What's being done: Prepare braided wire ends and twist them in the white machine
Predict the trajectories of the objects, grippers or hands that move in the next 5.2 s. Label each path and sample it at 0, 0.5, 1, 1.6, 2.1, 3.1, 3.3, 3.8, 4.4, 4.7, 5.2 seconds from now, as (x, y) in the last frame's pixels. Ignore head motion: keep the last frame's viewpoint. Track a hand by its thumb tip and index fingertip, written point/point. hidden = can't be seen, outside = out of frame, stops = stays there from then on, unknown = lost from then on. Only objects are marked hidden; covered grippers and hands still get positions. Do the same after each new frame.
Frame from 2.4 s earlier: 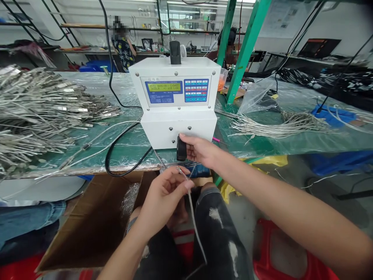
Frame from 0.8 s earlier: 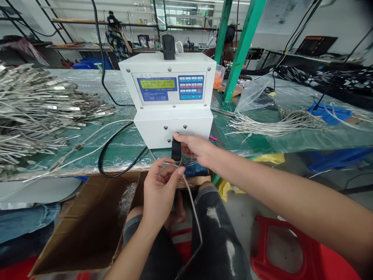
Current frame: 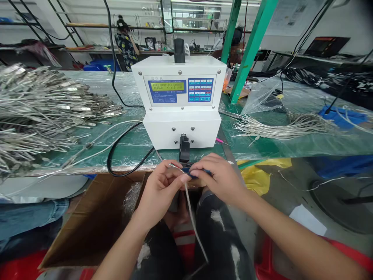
grey cable with braided wire end: (194, 224) (197, 219) (200, 224) (201, 218) (206, 218) (206, 234) (201, 248) (159, 233) (181, 240) outside outside
left hand: (189, 173)/(182, 168) (189, 164)/(180, 161) (189, 170)/(180, 167) (188, 162)/(177, 160) (188, 162)/(178, 161) (176, 162)/(176, 167) (172, 172)/(171, 180) (150, 229)/(151, 222) (179, 237)/(184, 239) (190, 242)/(194, 253) (197, 248)/(205, 262)
right hand: (192, 171)/(191, 174) (196, 146)/(192, 153) (181, 135)/(182, 143) (181, 136)/(184, 143) (181, 136)/(185, 144) (184, 168)/(187, 180) (180, 180)/(180, 189) (162, 239)/(161, 246) (189, 237)/(187, 233) (185, 227)/(188, 237) (190, 229)/(193, 243)

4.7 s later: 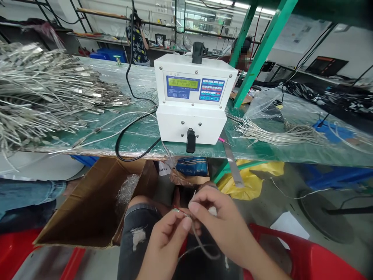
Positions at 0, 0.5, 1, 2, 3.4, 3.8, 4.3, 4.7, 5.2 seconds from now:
grey cable with braided wire end: (201, 245) (190, 250) (186, 256) (183, 256) (198, 241) (194, 231) (199, 246) (191, 231) (198, 248)
left hand: (193, 216)/(195, 227) (199, 221)/(204, 234) (196, 218)/(194, 223) (195, 216)/(193, 223) (189, 215)/(195, 224) (191, 214)/(194, 225) (195, 212)/(196, 222) (190, 216)/(196, 223) (194, 211)/(194, 224)
right hand: (190, 202)/(192, 211) (193, 206)/(196, 217) (197, 195)/(199, 203) (196, 200)/(196, 206) (199, 208)/(199, 213) (200, 209)/(199, 218) (203, 207)/(197, 212) (198, 212)/(196, 215) (209, 197)/(208, 201)

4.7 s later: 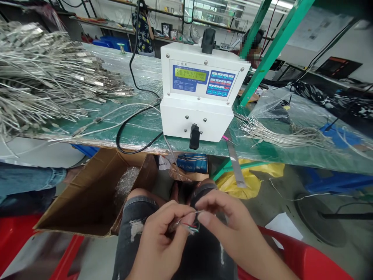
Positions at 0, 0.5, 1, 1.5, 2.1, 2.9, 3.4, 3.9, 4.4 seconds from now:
grey cable with braided wire end: (191, 229) (198, 247) (195, 233) (198, 248) (204, 254) (203, 242) (197, 260) (199, 250) (192, 251)
left hand: (191, 214)/(197, 221) (195, 209)/(195, 222) (188, 218)/(199, 222) (193, 219)/(193, 236) (188, 234)/(209, 237) (198, 209)/(191, 226) (195, 208)/(186, 226) (198, 210)/(195, 223) (187, 202)/(186, 204)
right hand: (200, 210)/(197, 213) (211, 196)/(210, 200) (201, 206)/(201, 216) (226, 201)/(223, 208) (207, 235)/(213, 239) (203, 211)/(202, 213) (206, 204)/(205, 210) (199, 210)/(200, 216) (209, 200)/(208, 207)

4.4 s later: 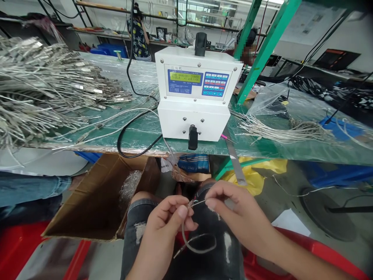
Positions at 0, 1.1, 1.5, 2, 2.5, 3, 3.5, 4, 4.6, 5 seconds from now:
grey cable with braided wire end: (194, 249) (187, 257) (185, 256) (186, 240) (191, 240) (189, 245) (194, 253) (194, 252) (185, 259) (186, 262)
left hand: (188, 202)/(186, 204) (187, 200)/(186, 203) (186, 198)/(184, 201) (180, 192)/(178, 198) (191, 208)/(186, 211) (186, 206)/(182, 210) (195, 215)/(191, 219) (197, 216)/(191, 220) (195, 213)/(188, 219) (198, 217)/(192, 222)
right hand: (209, 199)/(208, 206) (192, 198)/(192, 201) (198, 186)/(198, 191) (187, 204)/(181, 203) (188, 203)/(187, 210) (209, 186)/(205, 177) (196, 208)/(194, 212) (200, 211)/(200, 214) (200, 206)/(196, 208) (194, 210)/(196, 216)

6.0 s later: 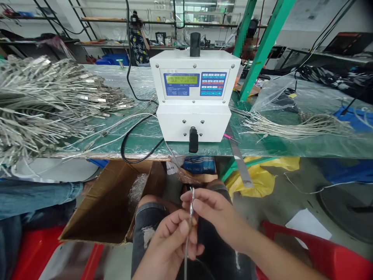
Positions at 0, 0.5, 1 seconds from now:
left hand: (193, 219)/(192, 225) (187, 219)/(187, 222) (186, 201)/(180, 206)
right hand: (190, 199)/(183, 202) (190, 199)/(190, 211) (188, 219)/(180, 221)

